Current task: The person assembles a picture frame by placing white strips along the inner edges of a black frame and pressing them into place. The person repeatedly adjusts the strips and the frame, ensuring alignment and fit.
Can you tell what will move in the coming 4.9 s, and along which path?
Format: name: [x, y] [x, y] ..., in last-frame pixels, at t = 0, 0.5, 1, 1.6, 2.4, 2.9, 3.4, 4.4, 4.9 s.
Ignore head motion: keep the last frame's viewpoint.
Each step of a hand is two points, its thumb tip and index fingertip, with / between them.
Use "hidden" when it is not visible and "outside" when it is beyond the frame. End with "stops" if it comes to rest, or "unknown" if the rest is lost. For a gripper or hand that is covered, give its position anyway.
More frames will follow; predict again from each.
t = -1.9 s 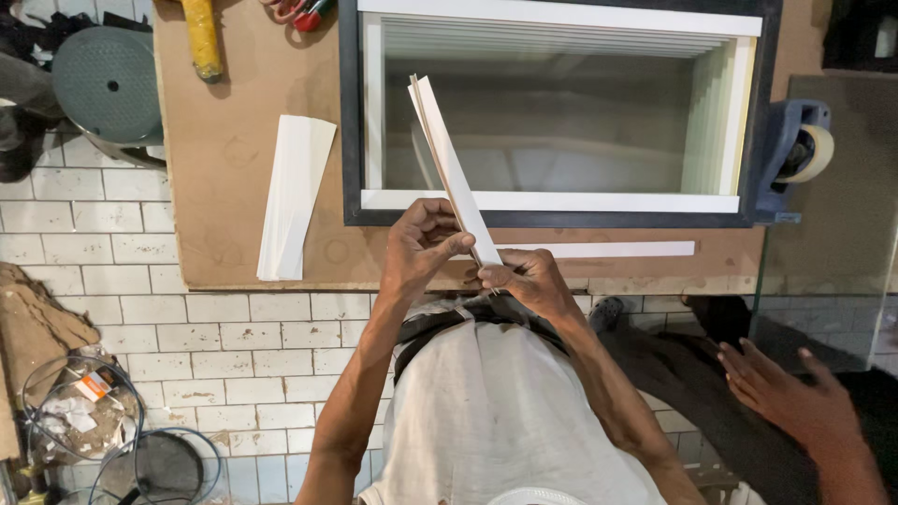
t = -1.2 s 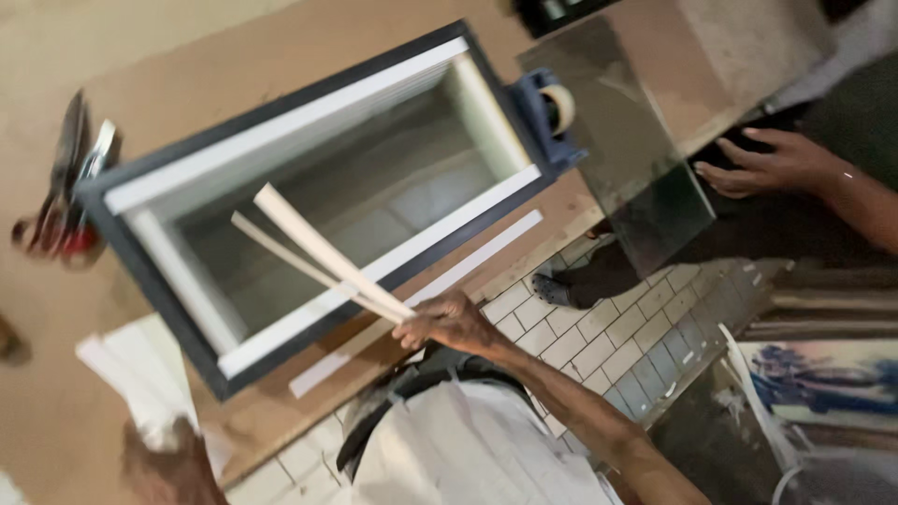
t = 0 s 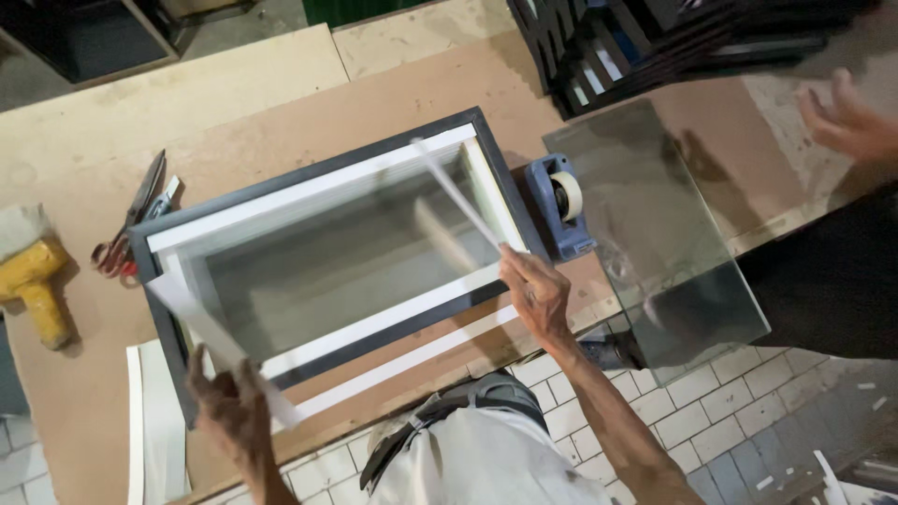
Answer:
short white strip: [222, 348] [212, 332] [204, 342] [200, 321] [201, 308] [194, 315] stops
short white strip: [462, 201] [489, 197] [496, 199] [506, 191] [511, 185] [513, 180] [511, 187] [498, 203] [498, 203]
left hand: [242, 367]/[195, 352] [225, 346]/[186, 328] [220, 361]/[190, 341] [214, 345]/[192, 323] [222, 312]/[200, 296] [274, 374]/[243, 358] [267, 317]/[242, 304] [482, 182]/[462, 149] [487, 183]/[465, 153]
right hand: [504, 267]/[506, 245] [499, 252]/[509, 232] [504, 247]/[518, 223] [512, 238]/[526, 217] [517, 236]/[532, 216] [526, 235]/[537, 216] [516, 233]/[529, 214] [606, 250]/[608, 239] [587, 259]/[582, 256]

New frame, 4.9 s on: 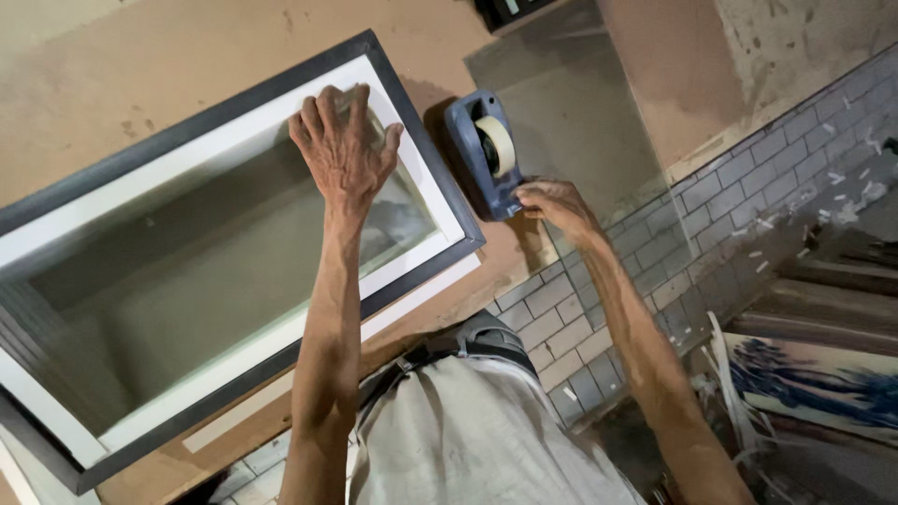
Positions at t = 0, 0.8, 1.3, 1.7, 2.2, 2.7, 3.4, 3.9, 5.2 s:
left hand: [399, 127]/[364, 89] [398, 124]/[359, 86] [394, 124]/[358, 88] [390, 124]/[352, 89] [449, 203]/[442, 192] [333, 113]/[302, 66] [362, 124]/[328, 66] [345, 57]/[341, 55] [360, 80]/[348, 69]
right hand: [523, 197]/[518, 192] [532, 220]/[528, 214] [524, 218]/[523, 206] [552, 233]/[535, 225] [479, 216]/[452, 200] [410, 143]/[404, 102] [401, 133]/[385, 99] stops

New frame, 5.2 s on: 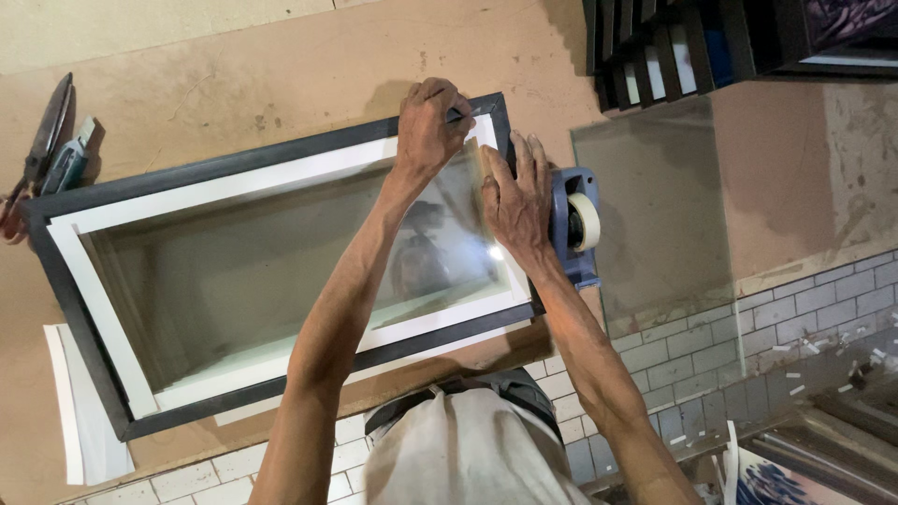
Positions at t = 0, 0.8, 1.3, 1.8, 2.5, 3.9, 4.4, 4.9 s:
left hand: [470, 126]/[462, 114] [467, 137]/[463, 114] [469, 140]/[473, 114] [474, 151]/[482, 111] [466, 164]/[451, 107] [435, 335]/[440, 326] [468, 349]/[472, 337] [528, 349]/[535, 340]
right hand: [490, 181]/[488, 150] [493, 184]/[487, 149] [495, 183]/[490, 147] [492, 181]/[489, 146] [528, 185]/[543, 150] [574, 279]/[572, 271] [579, 324]/[572, 307] [540, 358]/[523, 328]

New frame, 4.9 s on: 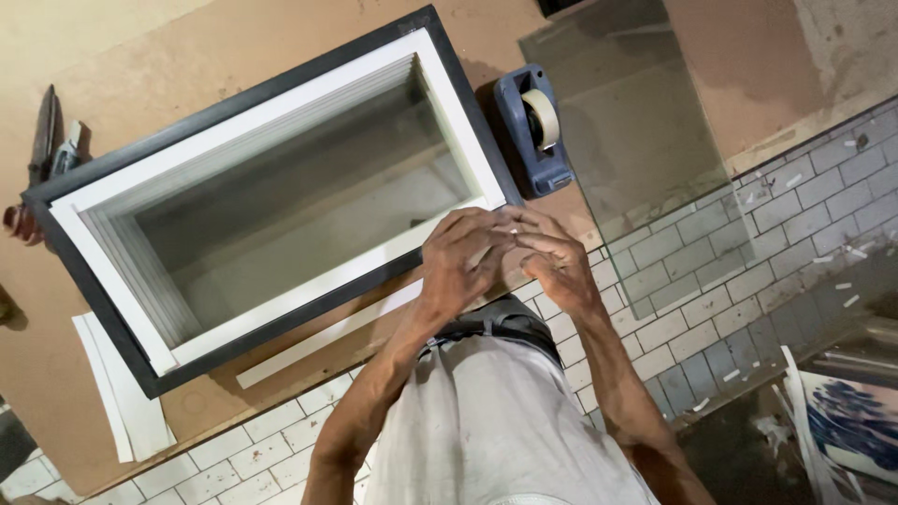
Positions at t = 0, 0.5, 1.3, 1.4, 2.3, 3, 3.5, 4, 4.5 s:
left hand: [508, 247]/[511, 233] [459, 204]/[462, 201] [472, 193]/[491, 180] [475, 206]/[490, 190] [478, 216]/[492, 203] [474, 215]/[492, 202] [493, 207]/[493, 202] [501, 211]/[498, 195] [502, 212]/[492, 191]
right hand: [529, 264]/[507, 238] [495, 244]/[487, 194] [521, 218]/[532, 174] [521, 222]/[526, 171] [532, 252]/[516, 226] [537, 238]/[519, 225] [537, 234]/[520, 223] [539, 239]/[517, 224] [595, 270]/[580, 255]

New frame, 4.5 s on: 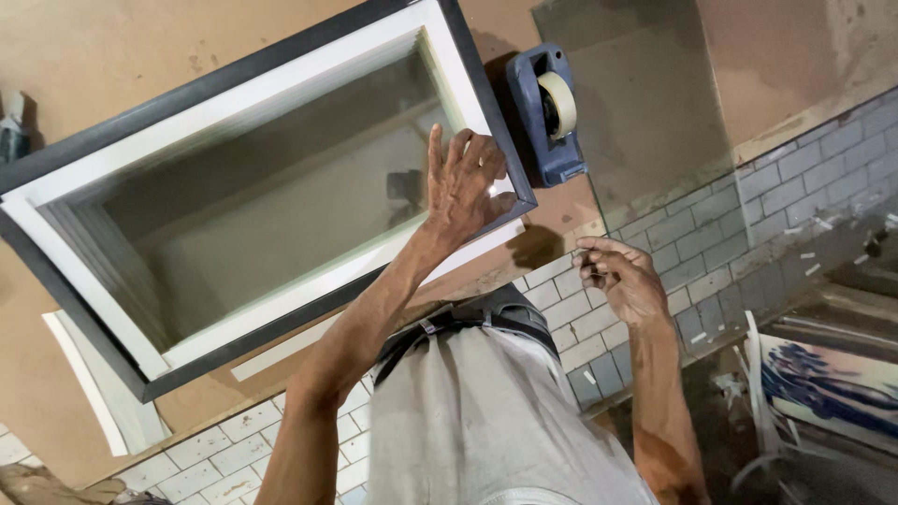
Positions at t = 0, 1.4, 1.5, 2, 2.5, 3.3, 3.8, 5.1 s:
short white strip: [86, 289] [86, 289] [86, 289] [86, 289] [86, 289] [123, 279] [81, 294] [57, 298]
left hand: [507, 201]/[498, 179] [525, 202]/[493, 155] [522, 197]/[496, 148] [524, 236]/[523, 221] [389, 289]/[377, 293] [187, 266]/[89, 207] [142, 266]/[47, 213] [64, 207]/[47, 190]
right hand: [597, 261]/[582, 244] [576, 177]/[579, 176] [570, 173]/[580, 166] [574, 251]/[540, 233] [464, 242]/[437, 207] [198, 242]/[140, 191] [177, 272]/[136, 211] [176, 274]/[130, 216]

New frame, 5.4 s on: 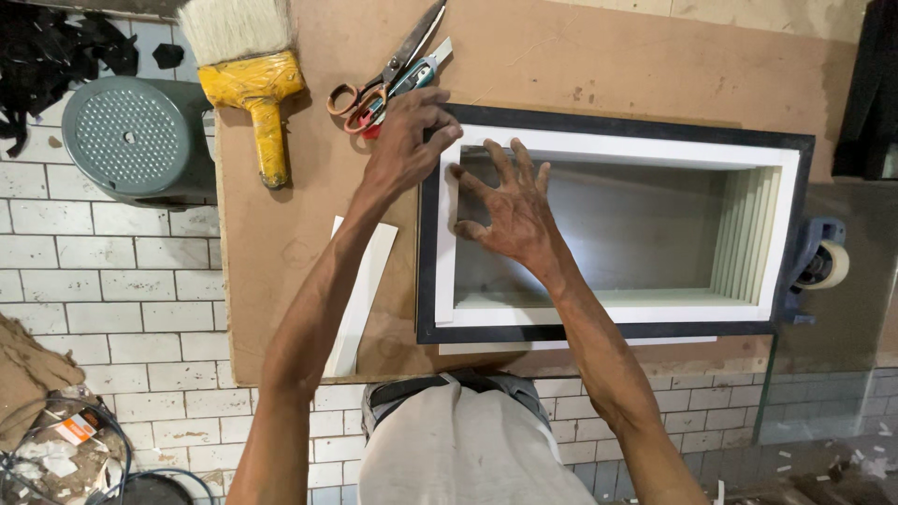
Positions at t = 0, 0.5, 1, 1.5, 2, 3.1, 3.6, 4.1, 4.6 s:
left hand: [454, 131]/[454, 127] [457, 113]/[452, 115] [458, 133]/[457, 116] [458, 143]/[454, 133] [453, 151]/[458, 128] [454, 290]/[451, 240] [416, 313]/[431, 293] [389, 316]/[392, 298] [367, 314]/[370, 289]
right hand: [449, 237]/[452, 173] [450, 235]/[452, 173] [453, 237]/[454, 174] [449, 234]/[454, 174] [453, 235]/[454, 172] [460, 217]/[457, 156] [564, 256]/[593, 207] [790, 304]/[789, 296] [748, 287]/[745, 282]

